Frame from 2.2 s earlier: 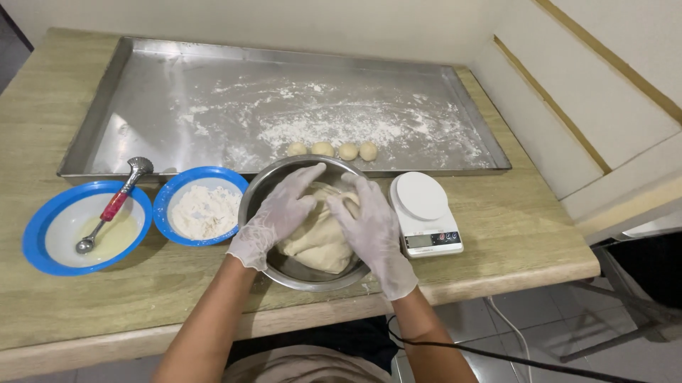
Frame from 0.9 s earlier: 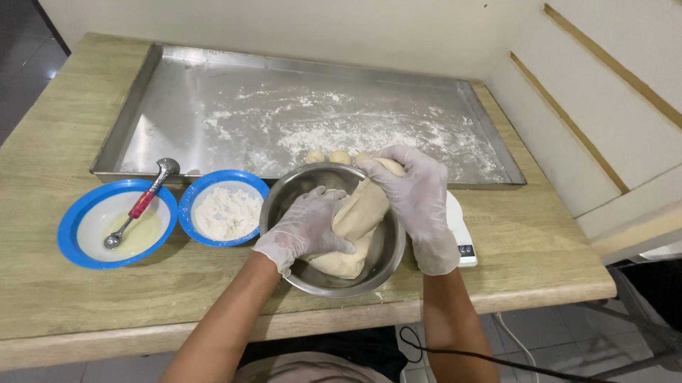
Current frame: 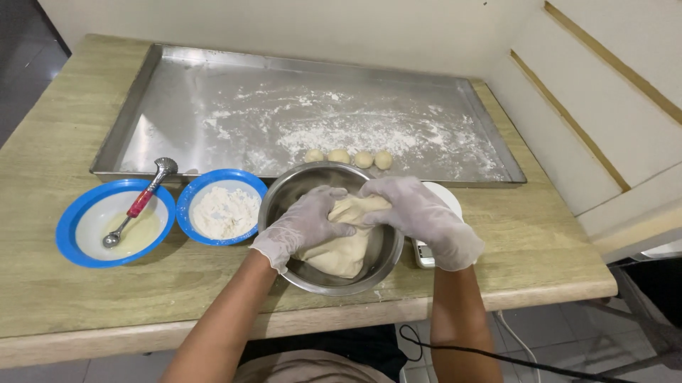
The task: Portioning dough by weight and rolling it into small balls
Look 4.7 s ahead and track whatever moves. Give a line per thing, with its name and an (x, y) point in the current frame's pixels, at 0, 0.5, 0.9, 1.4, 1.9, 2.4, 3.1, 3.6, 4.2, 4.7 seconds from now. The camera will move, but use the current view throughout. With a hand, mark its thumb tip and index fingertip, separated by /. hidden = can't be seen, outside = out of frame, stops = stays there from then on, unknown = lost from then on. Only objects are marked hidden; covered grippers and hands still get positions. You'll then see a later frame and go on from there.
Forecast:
small dough piece: hidden (393, 170) (404, 151) (417, 125) (416, 131) (364, 161) (347, 187) (355, 172) (356, 177) (346, 177)
left hand: (353, 232)/(347, 200) (351, 240)/(351, 206) (350, 242)/(348, 207) (350, 243)/(347, 205) (352, 247)/(353, 203) (355, 200)/(343, 167) (352, 203)/(344, 165) (362, 209)/(345, 144) (366, 217)/(341, 138) (362, 218)/(342, 146)
right hand: (367, 228)/(364, 201) (370, 181)/(371, 164) (376, 152)/(382, 136) (381, 123)/(394, 106) (436, 96)/(433, 61) (385, 161)/(376, 140) (353, 167)/(338, 180) (360, 163)/(353, 160) (356, 171)/(348, 156) (332, 180)/(342, 161)

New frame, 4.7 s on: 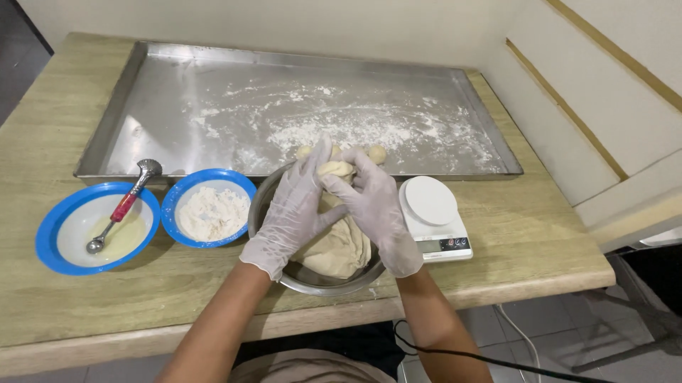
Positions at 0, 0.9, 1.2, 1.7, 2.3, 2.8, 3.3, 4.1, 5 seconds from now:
small dough piece: (336, 173) (327, 181) (345, 172) (331, 181) (336, 183) (413, 163) (447, 203) stops
left hand: (354, 214)/(330, 142) (345, 208)/(320, 137) (331, 199)/(317, 132) (344, 196)/(334, 164) (338, 200)/(332, 156) (324, 191)/(332, 152) (328, 186)/(332, 163) (186, 189)/(179, 217) (134, 184)/(227, 174)
right hand: (321, 177)/(331, 157) (316, 183)/(321, 166) (353, 155)/(343, 152) (359, 156)/(331, 160) (350, 164)/(335, 173) (395, 167)/(412, 153) (439, 172)/(437, 164) (403, 182)/(380, 186) (428, 161)/(355, 151)

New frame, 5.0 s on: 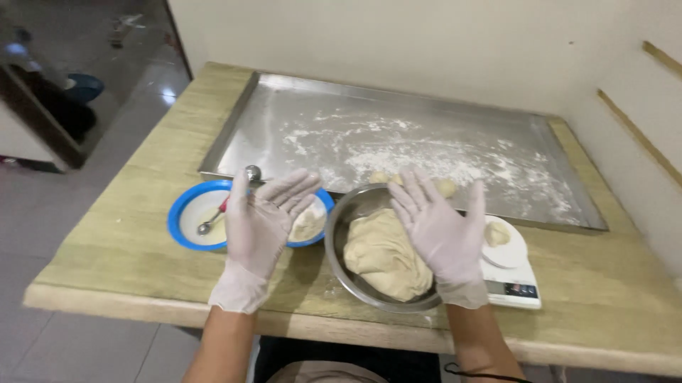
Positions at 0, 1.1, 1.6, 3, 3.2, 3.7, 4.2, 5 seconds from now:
left hand: (236, 173)/(304, 175) (474, 312)/(465, 233) (489, 295)/(453, 221) (369, 179)/(435, 151) (353, 176)/(412, 151) (395, 235)/(391, 167) (336, 158)/(441, 145) (485, 334)/(484, 214)
right hand: (489, 185)/(417, 169) (516, 187)/(426, 145) (525, 188)/(438, 146) (467, 257)/(488, 158) (453, 220)/(482, 128) (404, 233)/(453, 141) (529, 225)/(482, 150) (537, 188)/(492, 187)

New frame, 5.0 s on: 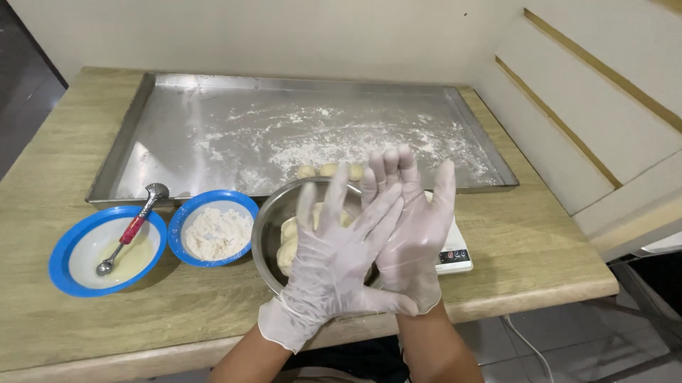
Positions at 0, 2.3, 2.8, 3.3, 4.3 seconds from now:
left hand: (417, 318)/(401, 196) (237, 174)/(317, 117) (269, 223)/(343, 151) (321, 205)/(353, 134) (332, 190)/(335, 193)
right hand: (448, 161)/(405, 167) (394, 195)/(389, 120) (389, 161)/(393, 114) (364, 170)/(385, 120) (404, 159)/(401, 152)

